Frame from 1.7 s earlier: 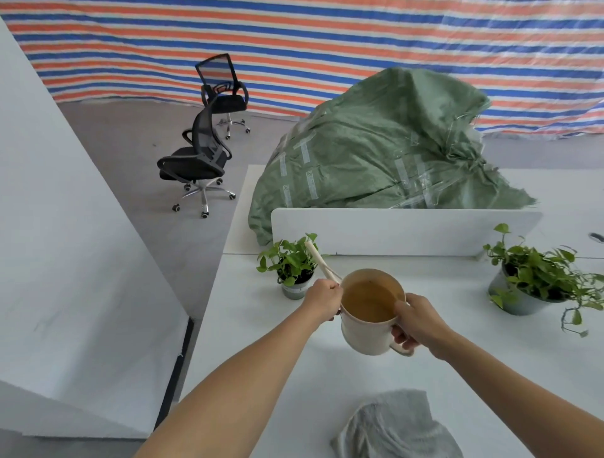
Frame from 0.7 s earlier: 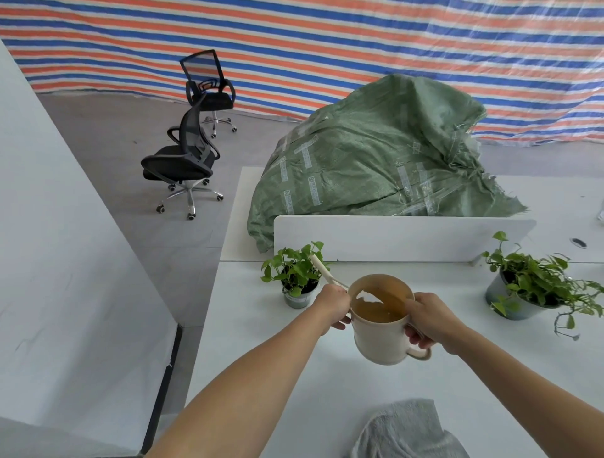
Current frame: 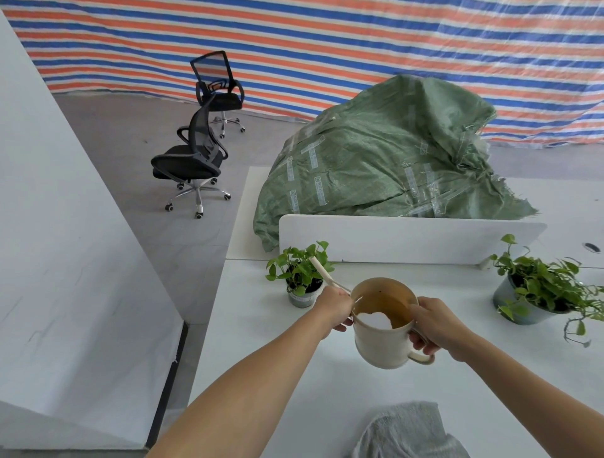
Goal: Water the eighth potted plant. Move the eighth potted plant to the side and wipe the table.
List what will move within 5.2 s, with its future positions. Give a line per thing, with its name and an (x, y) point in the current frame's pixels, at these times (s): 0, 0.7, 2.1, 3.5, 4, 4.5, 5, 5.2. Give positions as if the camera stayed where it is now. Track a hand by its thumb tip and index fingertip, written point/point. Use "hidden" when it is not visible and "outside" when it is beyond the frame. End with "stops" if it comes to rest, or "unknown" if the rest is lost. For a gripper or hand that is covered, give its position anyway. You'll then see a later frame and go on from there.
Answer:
beige watering can: (384, 323) (386, 315) (384, 318) (392, 332) (463, 360) (477, 360) (488, 362) (488, 362)
gray cloth: (409, 435) (409, 435) (409, 435) (409, 435) (409, 435) (409, 435) (409, 435) outside
left hand: (351, 300)/(354, 305) (353, 297)/(357, 296) (350, 298)/(353, 297) (362, 312)/(369, 311) (421, 372)/(424, 378) (452, 435)/(430, 425) (388, 391)/(380, 378) (331, 381)/(326, 374)
right hand: (417, 313)/(407, 324) (417, 305)/(409, 315) (414, 307)/(405, 316) (416, 327)/(408, 332) (509, 370)/(495, 366) (532, 375)/(519, 368) (455, 350)/(450, 339) (396, 415)/(402, 424)

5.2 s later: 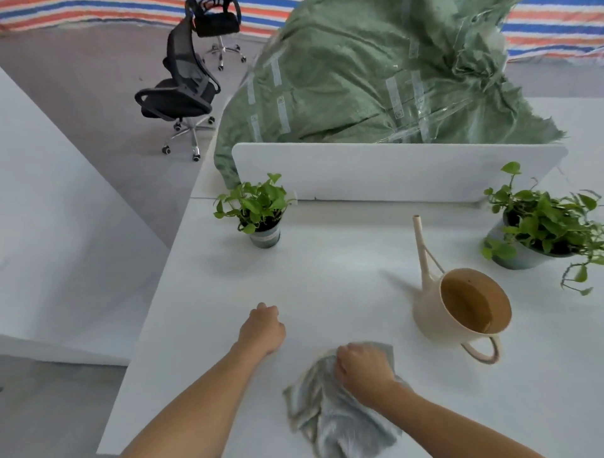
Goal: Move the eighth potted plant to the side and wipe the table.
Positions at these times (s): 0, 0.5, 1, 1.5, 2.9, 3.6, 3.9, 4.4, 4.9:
gray cloth: (344, 401) (362, 294) (343, 235) (352, 248) (352, 318) (358, 288) (288, 301) (211, 233) (268, 244)
small potted plant: (259, 213) (259, 213) (259, 213) (259, 213) (349, 210) (380, 209) stops
left hand: (275, 321)/(274, 314) (231, 285)/(230, 273) (217, 271)/(207, 256) (214, 271)/(205, 257) (347, 232)/(334, 218) (259, 237)/(258, 250) (170, 283)/(162, 271) (164, 285)/(156, 266) (162, 284)/(156, 266)
right hand: (338, 356)/(344, 364) (351, 271)/(364, 268) (319, 219)/(339, 210) (329, 241)/(344, 226) (336, 313)/(352, 294) (337, 274)/(352, 261) (264, 307)/(267, 283) (182, 228)/(203, 212) (241, 232)/(266, 224)

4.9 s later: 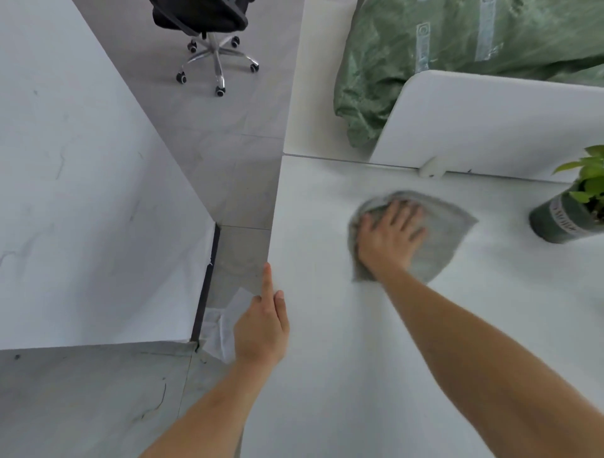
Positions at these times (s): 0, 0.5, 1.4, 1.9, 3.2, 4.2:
gray cloth: (409, 236) (445, 282) outside outside (450, 314) (558, 363)
small potted plant: (578, 203) (578, 203) (578, 203) (578, 203) (578, 203) (555, 204)
left hand: (276, 292)/(260, 262) (268, 338)/(259, 334) (331, 451)/(313, 403) (364, 373)/(346, 334) (312, 268)/(294, 241) (575, 206)/(580, 207)
right hand: (373, 215)/(403, 205) (399, 259)/(431, 243) outside (537, 405)/(566, 381) (415, 326)/(421, 289) outside/(594, 207)

